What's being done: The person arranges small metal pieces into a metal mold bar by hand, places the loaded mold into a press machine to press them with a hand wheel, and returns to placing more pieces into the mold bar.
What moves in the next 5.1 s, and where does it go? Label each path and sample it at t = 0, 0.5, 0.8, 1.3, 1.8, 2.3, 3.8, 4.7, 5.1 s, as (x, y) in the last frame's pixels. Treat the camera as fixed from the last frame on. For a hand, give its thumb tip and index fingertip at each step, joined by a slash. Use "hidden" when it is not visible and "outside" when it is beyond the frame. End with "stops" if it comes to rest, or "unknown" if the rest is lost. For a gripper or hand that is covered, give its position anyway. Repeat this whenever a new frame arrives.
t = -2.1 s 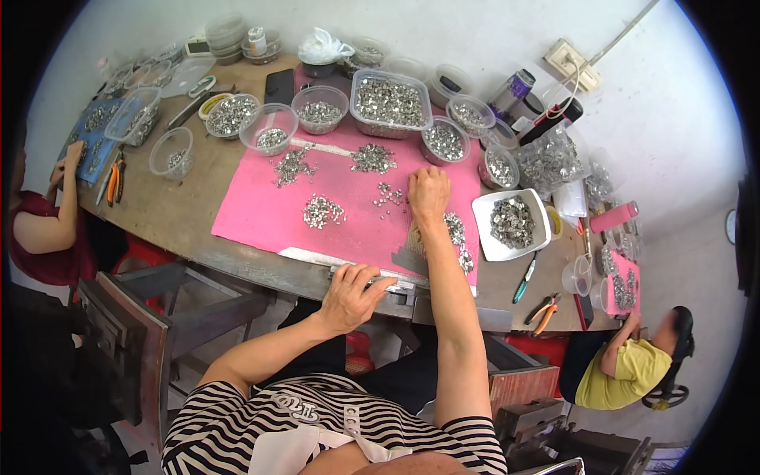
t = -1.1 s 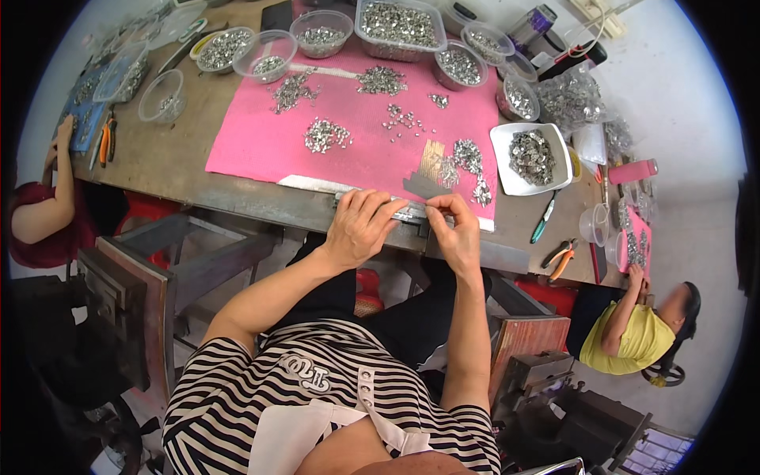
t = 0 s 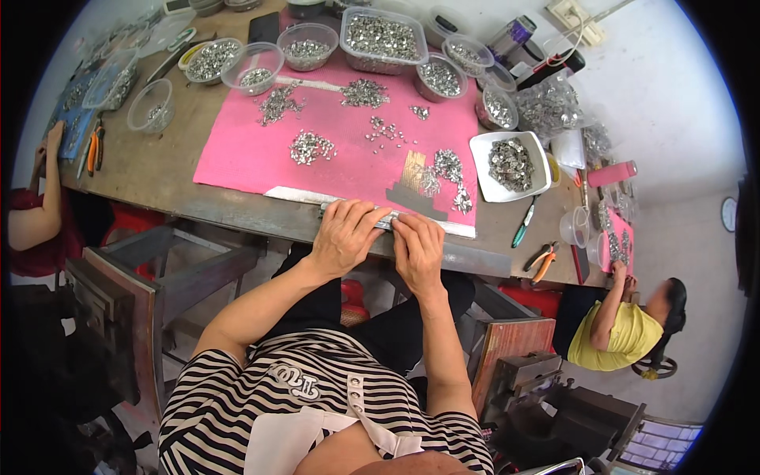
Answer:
left hand: (377, 231)/(385, 207) (374, 200)/(384, 186) (373, 111)/(370, 106) (373, 104)/(368, 103) (368, 189)/(366, 185) (370, 191)/(369, 185) (386, 223)/(385, 218) (377, 229)/(389, 199) (378, 230)/(390, 199)
right hand: (398, 231)/(398, 219) (405, 231)/(407, 225) (408, 229)/(410, 224) (409, 226)/(410, 222) (408, 187)/(406, 181) (407, 182)/(410, 177) unknown

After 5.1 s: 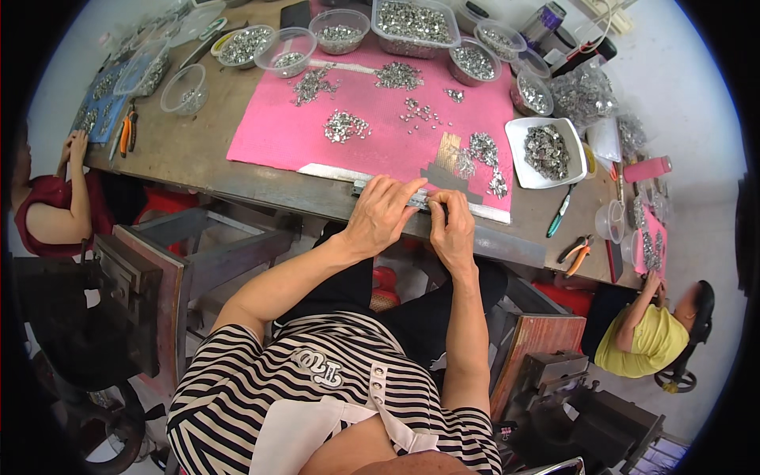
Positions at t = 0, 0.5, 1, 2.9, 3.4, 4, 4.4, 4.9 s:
left hand: (411, 209)/(423, 176) (414, 208)/(426, 177) (366, 130)/(369, 110) (392, 155)/(399, 151) (362, 144)/(372, 136) (370, 149)/(367, 143) stops
right hand: (432, 202)/(435, 200) (433, 204)/(435, 201) (439, 205)/(440, 199) (446, 195)/(447, 192) (410, 158)/(410, 152) (416, 194)/(420, 190) (409, 198)/(413, 195) (406, 200)/(407, 194)

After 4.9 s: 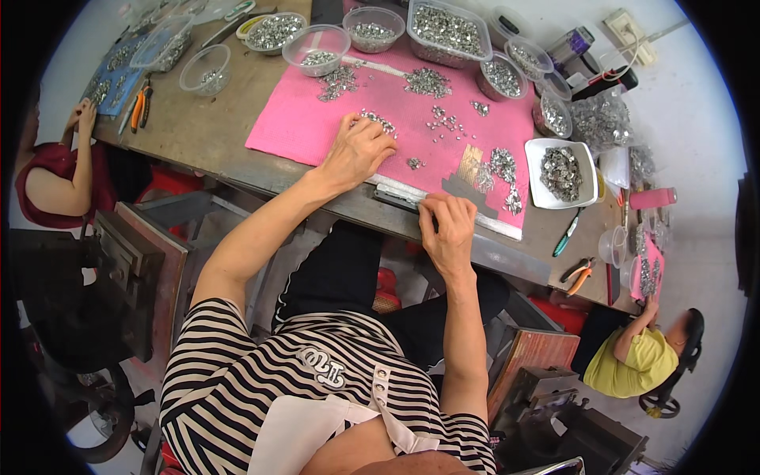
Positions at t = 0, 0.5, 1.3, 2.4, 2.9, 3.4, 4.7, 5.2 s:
left hand: (391, 152)/(391, 147) (404, 175)/(402, 170) (409, 206)/(414, 198) (390, 159)/(387, 155) (388, 171)/(388, 167) (424, 206)/(424, 200) (388, 160)/(384, 155) (388, 160)/(387, 155)
right hand: (424, 208)/(426, 202) (427, 167)/(431, 162) (431, 206)/(435, 203) (419, 169)/(426, 164) (433, 182)/(438, 177) (447, 195)/(451, 193) (422, 175)/(426, 166) (441, 170)/(441, 165)

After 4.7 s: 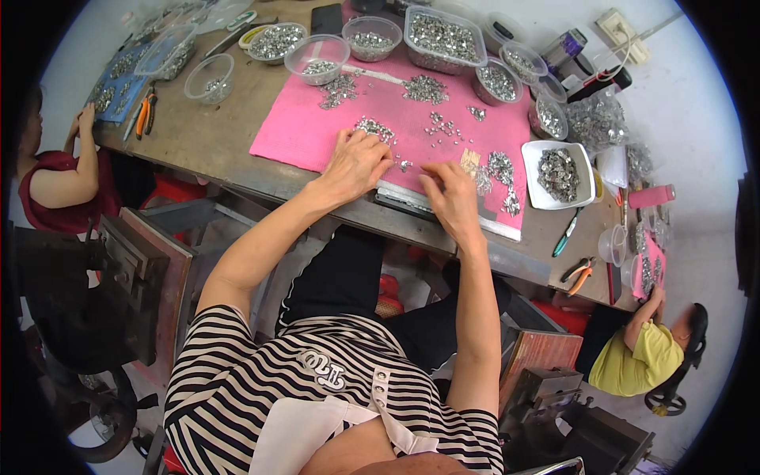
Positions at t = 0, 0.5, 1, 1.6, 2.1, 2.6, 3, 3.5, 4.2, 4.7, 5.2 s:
hinged metal mold bar: (418, 208) (418, 208) (418, 208) (425, 207) (426, 211) (414, 212) (493, 254) (549, 397) (547, 401) (545, 403) (549, 398)
left hand: (389, 166)/(385, 161) (389, 165)/(388, 161) (415, 184)/(416, 179) (432, 213)/(433, 208) (423, 219)/(436, 197) (389, 207)/(388, 176) (447, 230)/(460, 215) (560, 367)/(568, 369) (518, 410)/(554, 387) (516, 414)/(555, 394) (521, 415)/(557, 395)
right hand: (422, 179)/(426, 171) (441, 174)/(441, 170) (438, 176)/(440, 171) (457, 196)/(460, 194) (444, 216)/(448, 212) (447, 236)/(462, 206) (491, 292)/(515, 274) (517, 401)/(525, 415) outside outside outside

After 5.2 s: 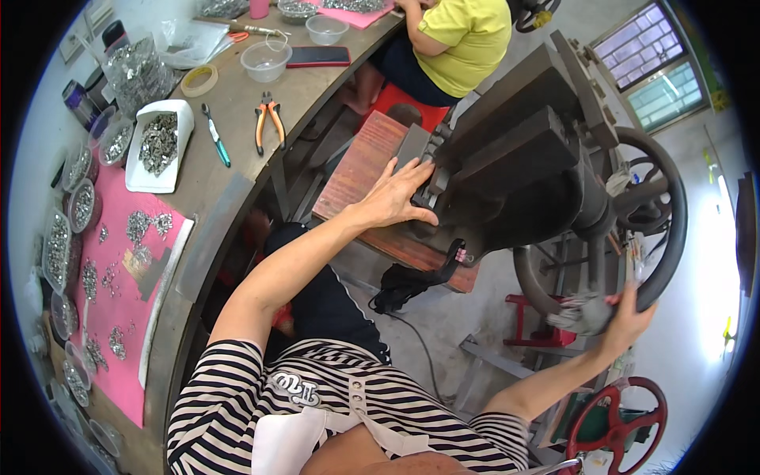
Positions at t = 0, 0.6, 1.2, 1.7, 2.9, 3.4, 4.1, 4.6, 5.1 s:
hinged metal mold bar: (425, 178) (419, 180) (416, 192) (199, 277) (169, 316) (171, 318) (173, 314) stops
left hand: (432, 224)/(428, 165) (414, 148)/(421, 118) (402, 200)/(401, 182) (195, 300)/(179, 293) (157, 383)/(158, 374) (158, 369)/(164, 360) (173, 336)/(149, 333) (139, 255)/(134, 252) (141, 243)/(141, 238)
right hand: (632, 278)/(637, 281) (664, 251)/(693, 253) (540, 242)/(551, 215) (223, 254)/(204, 247) (174, 280)/(164, 279) (163, 278)/(156, 279) (150, 230)/(141, 228) (176, 230)/(173, 226) (184, 222)/(181, 220)

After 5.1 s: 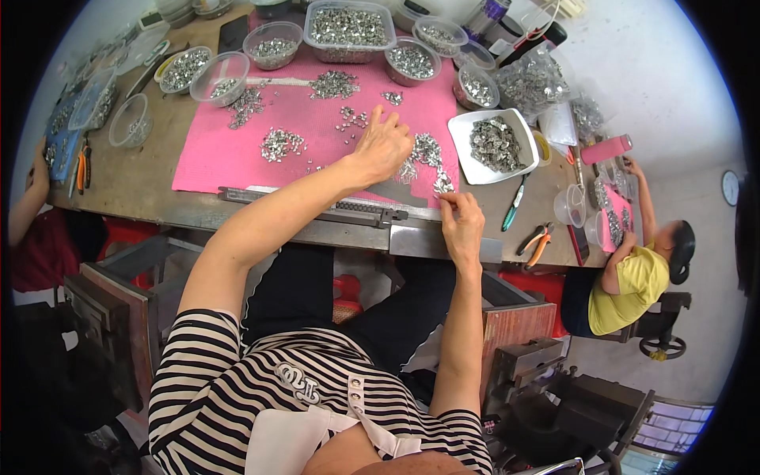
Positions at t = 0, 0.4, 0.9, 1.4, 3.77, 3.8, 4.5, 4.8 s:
hinged metal mold bar: (353, 214) (353, 214) (342, 209) (347, 210) (337, 213) (334, 212) (341, 209) (349, 211)
left hand: (399, 149)/(401, 145) (383, 176)/(380, 171) (368, 211)/(368, 205) (291, 153)/(293, 147) (300, 166)/(301, 163) (300, 167)/(301, 164) (314, 176)/(310, 170) (345, 210)/(341, 203)
right hand: (442, 200)/(443, 196) (440, 197)/(442, 194) (384, 212)/(387, 207) (386, 217)/(386, 210) (354, 210)/(353, 205) (354, 207)/(352, 203) (331, 160)/(336, 157) (362, 205)/(365, 199)

